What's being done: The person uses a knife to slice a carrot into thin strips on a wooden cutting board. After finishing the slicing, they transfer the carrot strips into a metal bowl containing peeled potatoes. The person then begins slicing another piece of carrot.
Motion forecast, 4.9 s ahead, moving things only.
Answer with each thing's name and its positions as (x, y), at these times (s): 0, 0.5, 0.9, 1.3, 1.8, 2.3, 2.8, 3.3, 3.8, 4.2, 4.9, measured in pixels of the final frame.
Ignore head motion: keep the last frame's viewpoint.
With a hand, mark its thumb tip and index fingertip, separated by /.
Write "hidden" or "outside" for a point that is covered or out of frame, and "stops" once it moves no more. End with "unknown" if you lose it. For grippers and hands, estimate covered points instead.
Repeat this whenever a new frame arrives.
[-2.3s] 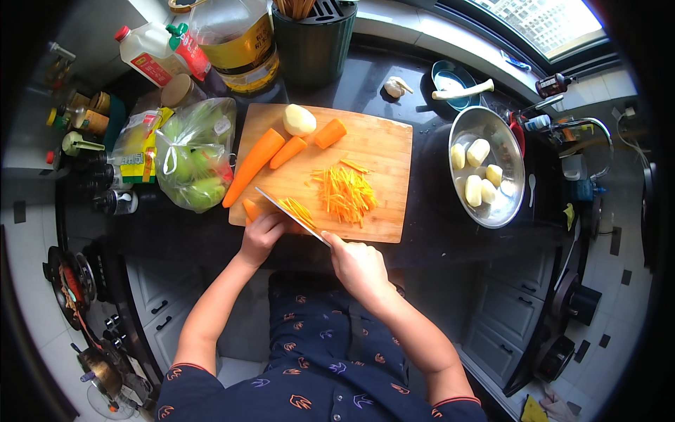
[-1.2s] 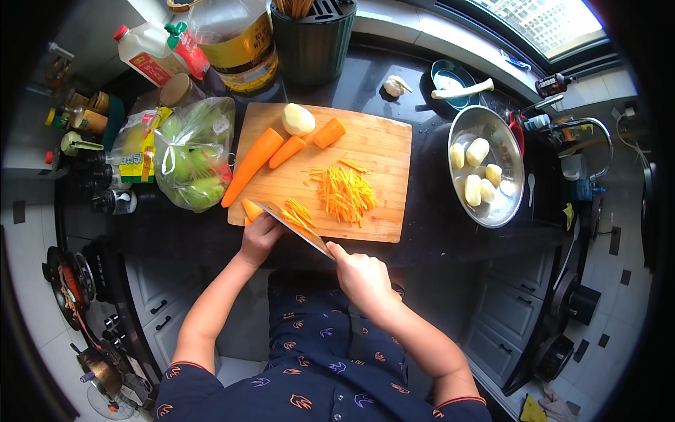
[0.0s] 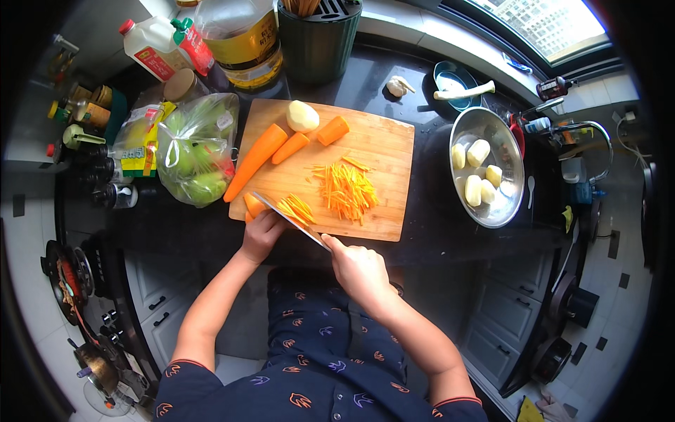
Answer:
kitchen cleaver: (291, 219) (284, 214) (293, 220) (286, 216) (292, 218) (286, 202) (285, 211) stops
right hand: (337, 255)/(328, 237) (329, 249)/(323, 234) (337, 256)/(330, 241) (330, 251)/(324, 236) (337, 256)/(329, 239) (327, 241)/(323, 229) (325, 249)/(322, 238) stops

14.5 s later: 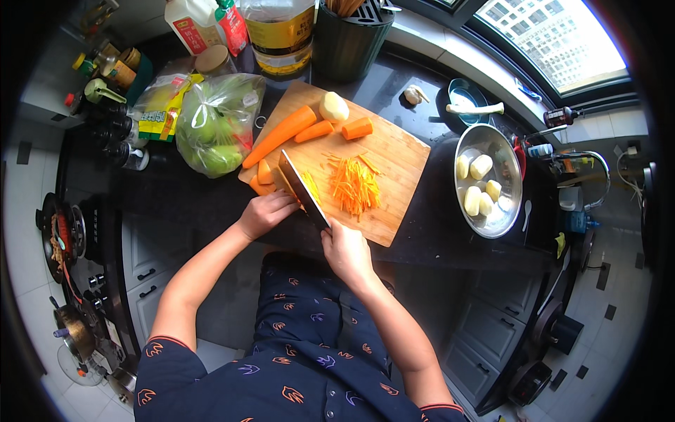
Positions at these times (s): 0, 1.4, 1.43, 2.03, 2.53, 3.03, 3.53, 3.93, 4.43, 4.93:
kitchen cleaver: (301, 191) (337, 179) (341, 177) (336, 182) (338, 185) (345, 186) (345, 186) (345, 185) (335, 187) (319, 195)
tapered carrot slab: (265, 172) (265, 172) (265, 172) (264, 172) (310, 188) (311, 186) (314, 188) (314, 185) (319, 195) (312, 197)
small carrot slice: (258, 186) (258, 186) (258, 186) (267, 191) (309, 196) (310, 198) (314, 197) (318, 193) (321, 201) hidden
left hand: (288, 210)/(296, 203) (274, 191)/(278, 184) (272, 191)/(275, 184) (258, 203)/(266, 175) (307, 188)/(306, 182) (306, 205)/(316, 196) (313, 201)/(317, 188) (321, 196)/(308, 175) (312, 207)/(319, 192) (302, 201)/(311, 195)
right hand: (325, 233)/(329, 229) (349, 219)/(352, 215) (355, 217)/(358, 213) (351, 222)/(354, 215) (353, 227)/(357, 220) (361, 228)/(364, 226) (360, 227)/(363, 225) (360, 227)/(362, 223) (358, 228)/(358, 220) (350, 236)/(349, 222)

